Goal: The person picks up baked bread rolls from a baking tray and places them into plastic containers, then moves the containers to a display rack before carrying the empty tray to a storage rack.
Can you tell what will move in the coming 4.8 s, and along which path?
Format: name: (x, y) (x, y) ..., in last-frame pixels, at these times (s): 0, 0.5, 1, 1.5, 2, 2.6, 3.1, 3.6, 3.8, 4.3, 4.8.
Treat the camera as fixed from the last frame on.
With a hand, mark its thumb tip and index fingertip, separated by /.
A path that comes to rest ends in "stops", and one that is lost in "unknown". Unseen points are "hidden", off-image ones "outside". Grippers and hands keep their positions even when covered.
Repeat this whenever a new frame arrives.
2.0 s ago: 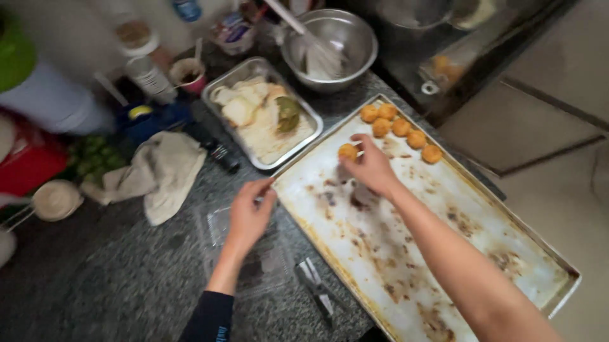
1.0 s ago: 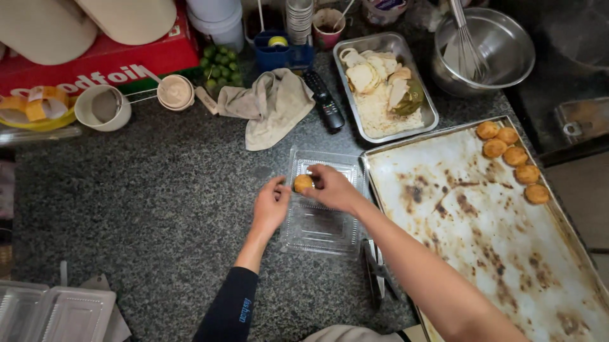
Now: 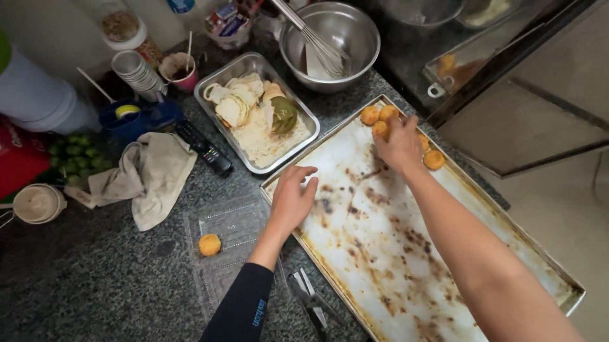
small golden bread roll: (381, 129) (372, 131) (218, 194) (215, 211) (223, 215) (232, 219) stops
small golden bread roll: (369, 115) (369, 115) (369, 115) (369, 115) (369, 115) (373, 103) (366, 110) (258, 179) (244, 208) (253, 211) (255, 214)
left hand: (316, 179)/(316, 171) (297, 172)/(295, 162) (180, 198)/(168, 185) (191, 213)/(176, 193) (219, 183)/(215, 170) (318, 153)/(317, 143) (304, 160)/(302, 149) (220, 202)/(218, 191) (223, 218)/(219, 205) (232, 215)/(231, 202) (310, 171)/(310, 157)
right hand: (376, 138)/(389, 121) (368, 136)/(386, 120) (221, 202)/(224, 174) (219, 223)/(220, 200) (267, 176)/(271, 159) (368, 113)/(377, 92) (362, 118)/(372, 94) (257, 189)/(256, 167) (242, 220)/(241, 198) (251, 222)/(248, 197) (368, 134)/(379, 119)

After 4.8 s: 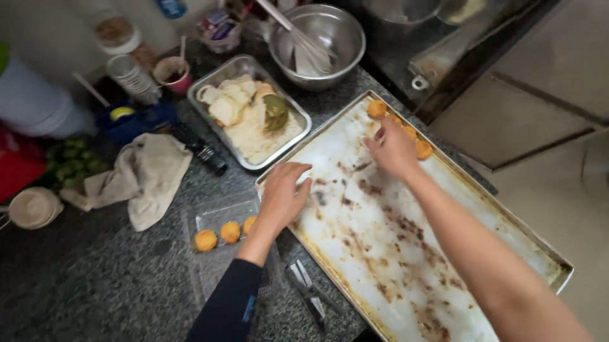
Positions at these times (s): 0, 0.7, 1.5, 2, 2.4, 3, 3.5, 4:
small golden bread roll: (377, 109) (379, 115) (209, 194) (193, 216) (210, 229) stops
small golden bread roll: (393, 121) (393, 121) (393, 121) (393, 121) (393, 121) (407, 128) (409, 135) (299, 157)
left hand: (309, 181)/(310, 168) (327, 173)/(325, 162) (178, 227)/(163, 215) (195, 242)/(188, 227) (181, 228)/(172, 216) (334, 171)/(332, 159) (339, 173)/(337, 162) (231, 204)/(227, 192)
right hand: (366, 142)/(377, 127) (375, 123)/(384, 111) (208, 197)/(219, 181) (187, 222)/(201, 206) (217, 198)/(227, 186) (400, 137)/(411, 121) (409, 134)/(415, 123) (295, 156)/(306, 144)

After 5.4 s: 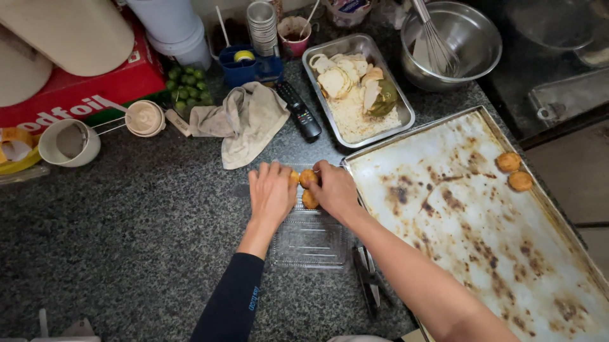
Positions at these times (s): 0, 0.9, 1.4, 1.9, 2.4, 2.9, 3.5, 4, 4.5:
small golden bread roll: (308, 179) (343, 196) stops
small golden bread roll: (508, 161) (508, 161) (510, 174) (506, 185) (462, 186) (369, 184) (347, 186) (352, 184) (344, 183)
small golden bread roll: (520, 181) (514, 184) (507, 203) (514, 207) (481, 194) (383, 180) (362, 185) stops
left hand: (294, 180)/(290, 172) (476, 191)/(481, 173) (504, 185)/(526, 159) (501, 194)/(518, 166) (470, 199)/(469, 173) (375, 201)/(369, 169) (340, 181)/(345, 195) (356, 198)/(355, 173) (349, 196)/(344, 174)
right hand: (309, 181)/(317, 169) (523, 192)/(533, 168) (516, 208)/(531, 193) (520, 214)/(531, 197) (495, 201)/(491, 185) (393, 192)/(386, 172) (368, 197)/(362, 177) (370, 189)/(360, 180) (366, 196)/(362, 176)

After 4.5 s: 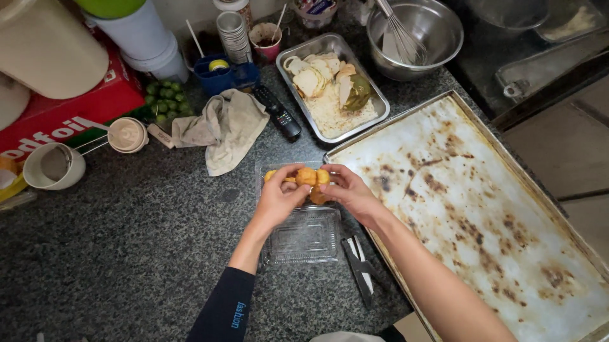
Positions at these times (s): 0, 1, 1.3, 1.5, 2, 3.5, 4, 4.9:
small golden bread roll: (305, 177) (315, 179) (323, 178) (322, 180) (317, 181) (286, 253) hidden hidden
small golden bread roll: (323, 177) (329, 178) (336, 177) (335, 179) (329, 180) (293, 263) hidden hidden
clear plastic clamshell container: (300, 212) (300, 212) (300, 212) (300, 212) (300, 212) (243, 289) (266, 284) (320, 315)
black and silver stapler: (362, 269) (362, 269) (362, 269) (362, 269) (362, 269) (344, 250) (357, 300) (368, 335)
left hand: (308, 188)/(303, 167) (313, 190)/(310, 159) (320, 190)/(320, 156) (319, 191)/(321, 168) (312, 190)/(312, 171) (194, 306)/(196, 292) (276, 275)/(253, 252) (323, 313)/(321, 279)
right hand: (322, 186)/(321, 168) (329, 189)/(329, 169) (336, 186)/(337, 162) (334, 187)/(337, 168) (332, 193)/(334, 172) (342, 256)/(360, 245) (365, 264)/(343, 281) (375, 316)/(377, 341)

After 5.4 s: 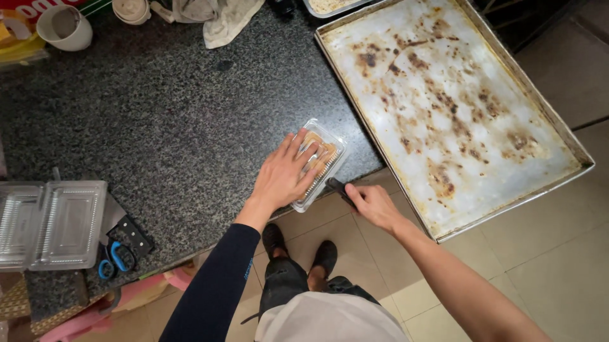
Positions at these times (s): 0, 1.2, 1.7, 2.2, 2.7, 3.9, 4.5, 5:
clear plastic clamshell container: (312, 165) (301, 145) (304, 140) (303, 138) (302, 136) (289, 162) (289, 173) (289, 175)
black and silver stapler: (344, 194) (358, 182) (359, 183) (345, 187) (339, 186) (368, 170) (364, 182) (355, 188)
left hand: (314, 169)/(314, 142) (289, 154)/(270, 134) (317, 179)/(317, 188) (319, 174)/(319, 183) (320, 175)/(320, 182) (248, 164)/(239, 160) (321, 153)/(322, 142) (334, 163)/(330, 165)
right hand: (347, 186)/(357, 210) (368, 170)/(357, 196) (368, 171)/(362, 199) (351, 179)/(357, 205) (345, 178)/(354, 205) (384, 157)/(362, 181) (372, 173)/(367, 201) (360, 180)/(367, 207)

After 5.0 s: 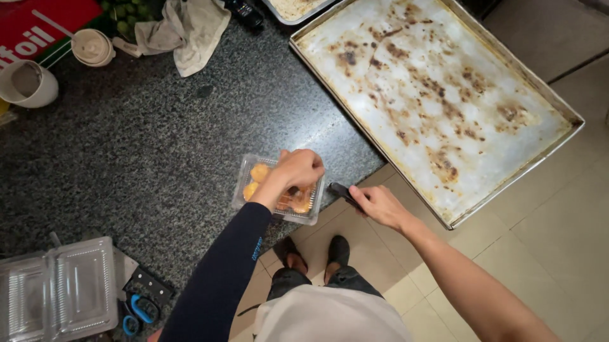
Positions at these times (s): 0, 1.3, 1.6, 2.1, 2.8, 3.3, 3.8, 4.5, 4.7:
clear plastic clamshell container: (279, 189) (276, 184) (271, 186) (240, 188) (217, 210) (201, 239) outside outside hidden
black and silver stapler: (346, 196) (335, 194) (335, 194) (304, 157) (286, 185) (286, 185) (286, 185) hidden hidden
left hand: (322, 171)/(319, 173) (324, 174)/(322, 176) (314, 165)/(312, 163) (225, 174)/(213, 182) (198, 210)/(196, 212) (151, 246)/(159, 237) outside unknown
right hand: (350, 187)/(362, 213) (339, 189)/(353, 207) (341, 190)/(350, 205) (302, 166)/(318, 154) (226, 205)/(245, 200) (206, 223)/(216, 208) outside/(120, 340) outside outside

